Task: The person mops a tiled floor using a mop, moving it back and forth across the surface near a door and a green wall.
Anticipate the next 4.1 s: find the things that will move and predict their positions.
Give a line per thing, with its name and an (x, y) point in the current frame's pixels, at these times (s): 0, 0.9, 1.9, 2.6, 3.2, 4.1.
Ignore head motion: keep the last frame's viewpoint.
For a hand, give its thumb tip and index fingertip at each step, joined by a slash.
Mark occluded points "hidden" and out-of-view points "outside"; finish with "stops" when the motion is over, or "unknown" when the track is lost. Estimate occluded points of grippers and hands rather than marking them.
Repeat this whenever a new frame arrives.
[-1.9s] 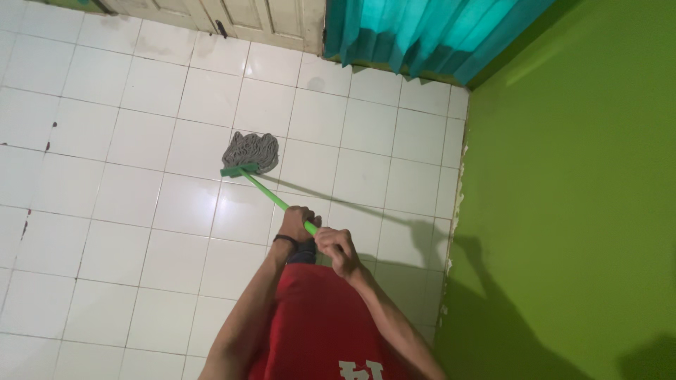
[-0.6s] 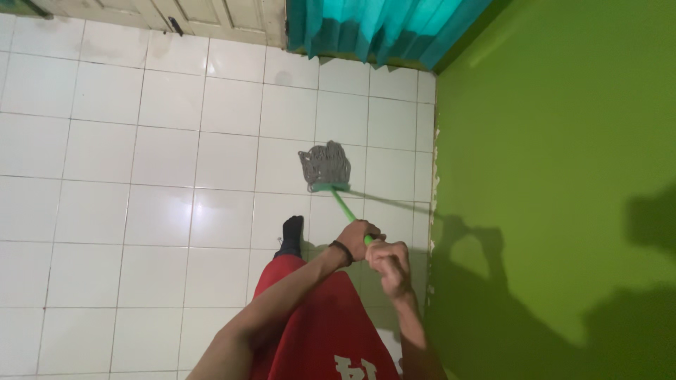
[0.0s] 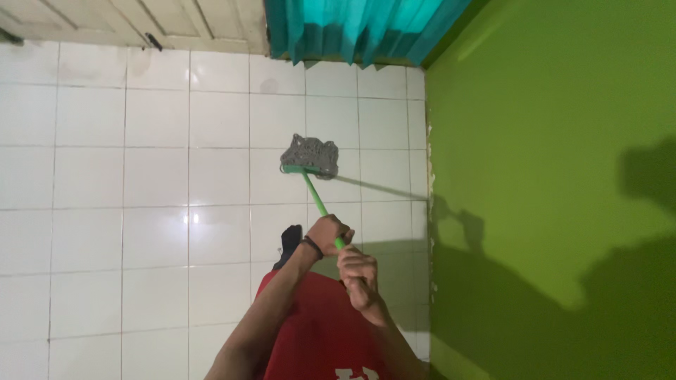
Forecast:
string mop with green handle: (304, 171) (308, 116) (296, 126) (305, 80) (341, 135) (340, 79)
left hand: (352, 235)/(339, 239) (342, 191)/(331, 193) (321, 189)/(314, 190) (325, 167)/(320, 163) (357, 197)/(346, 201) (362, 156)/(353, 160)
right hand: (349, 278)/(354, 282) (328, 213)/(332, 225) (299, 205)/(304, 214) (306, 180)/(306, 175) (338, 206)/(333, 207) (358, 177)/(359, 179)

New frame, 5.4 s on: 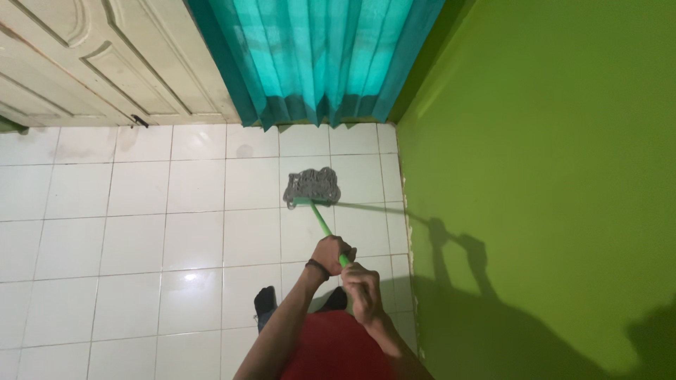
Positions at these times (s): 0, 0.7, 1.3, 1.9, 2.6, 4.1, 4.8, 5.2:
string mop with green handle: (312, 202) (334, 187) (350, 195) (324, 164) (325, 225) (181, 244) (215, 258) (213, 262)
left hand: (354, 253)/(345, 258) (376, 255)/(359, 257) (371, 262)/(362, 262) (353, 231)/(341, 234) (361, 266)/(352, 274) (275, 282)/(261, 292) (289, 298)/(280, 308) (286, 298)/(283, 298)
right hand: (352, 284)/(357, 293) (365, 274)/(364, 284) (362, 285)/(365, 296) (341, 254)/(346, 264) (348, 301)/(359, 309) (252, 324)/(261, 325) (240, 355)/(259, 351) (238, 340)/(249, 344)

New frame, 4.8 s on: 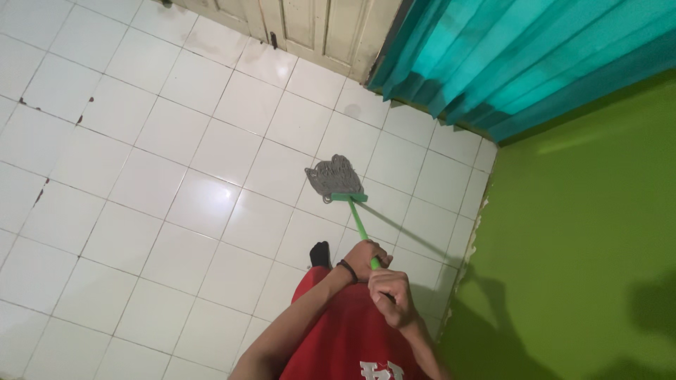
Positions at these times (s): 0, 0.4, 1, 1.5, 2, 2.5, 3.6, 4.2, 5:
string mop with green handle: (350, 198) (350, 202) (355, 205) (346, 211) (316, 210) (275, 189) (123, 134) (180, 121) (247, 101)
left hand: (391, 260)/(377, 265) (389, 259)/(383, 258) (371, 269)/(360, 274) (367, 278)/(357, 278) (349, 267)/(337, 272) (308, 247)/(298, 254) (206, 203)/(194, 212) (255, 199)/(236, 198) (266, 204)/(260, 198)
right hand: (375, 297)/(383, 299) (380, 283)/(380, 290) (360, 297)/(357, 310) (362, 306)/(360, 317) (334, 300)/(338, 305) (274, 282)/(280, 286) (161, 233)/(174, 233) (205, 209)/(214, 214) (217, 207)/(216, 214)

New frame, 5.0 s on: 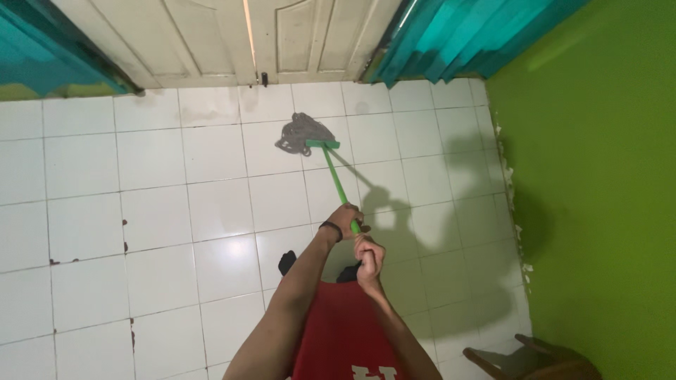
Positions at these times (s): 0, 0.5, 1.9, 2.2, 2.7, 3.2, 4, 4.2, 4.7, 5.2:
string mop with green handle: (324, 146) (304, 192) (288, 112) (299, 114) (302, 106) (303, 155) (276, 118) (282, 123) (288, 184) (266, 149)
left hand: (368, 230)/(357, 226) (358, 240)/(354, 241) (328, 185)/(321, 180) (330, 181)/(323, 176) (321, 170)/(327, 173) (336, 206)/(326, 212) (314, 188)/(306, 193) (323, 187)/(312, 193) (333, 218)/(322, 233) (317, 197)/(310, 208)
right hand: (362, 251)/(363, 257) (358, 259)/(358, 268) (326, 204)/(326, 212) (316, 201)/(318, 207) (321, 199)/(321, 207) (323, 223)/(324, 233) (305, 217)/(309, 226) (311, 214)/(313, 222) (324, 245)/(324, 257) (317, 235)/(321, 238)

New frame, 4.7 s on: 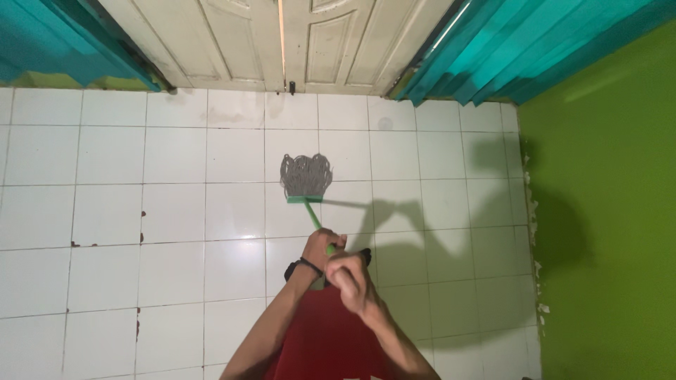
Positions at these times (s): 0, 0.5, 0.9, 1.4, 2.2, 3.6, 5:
string mop with green handle: (305, 201) (287, 164) (281, 140) (295, 186) (272, 137) (264, 150) (234, 219)
left hand: (347, 237)/(334, 251) (332, 214)/(324, 224) (326, 194)/(319, 202) (339, 213)/(336, 223) (320, 189)/(313, 197) (317, 204)/(311, 211) (291, 249)/(288, 261)
right hand: (338, 268)/(337, 281) (332, 258)/(336, 261) (323, 231)/(326, 237) (332, 240)/(335, 249) (318, 222)/(323, 229) (315, 238)/(320, 244) (286, 299)/(294, 300)

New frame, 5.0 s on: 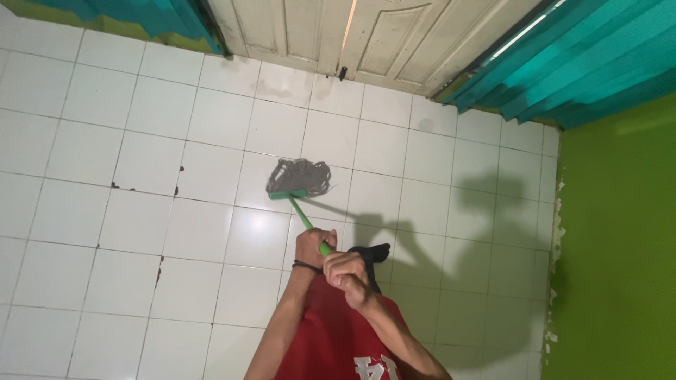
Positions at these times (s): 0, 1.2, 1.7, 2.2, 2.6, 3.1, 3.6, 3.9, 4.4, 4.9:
string mop with green handle: (289, 195) (374, 228) (296, 217) (220, 212) (269, 208) (353, 222) (285, 218) (228, 198) (259, 202) (371, 227)
left hand: (334, 234)/(328, 245) (389, 268)/(380, 273) (356, 268)/(348, 265) (311, 235)/(304, 244) (359, 244)/(343, 246) (386, 255)/(377, 262) (344, 268)/(340, 265) (309, 244)/(302, 247) (349, 240)/(332, 247) (387, 263)/(376, 269)
right hand: (340, 281)/(344, 283) (360, 295)/(370, 301) (354, 309)/(362, 302) (329, 273)/(336, 267) (370, 272)/(378, 275) (370, 282)/(377, 289) (353, 305)/(358, 304) (328, 281)/(331, 281) (353, 278)/(358, 281) (356, 289)/(363, 296)

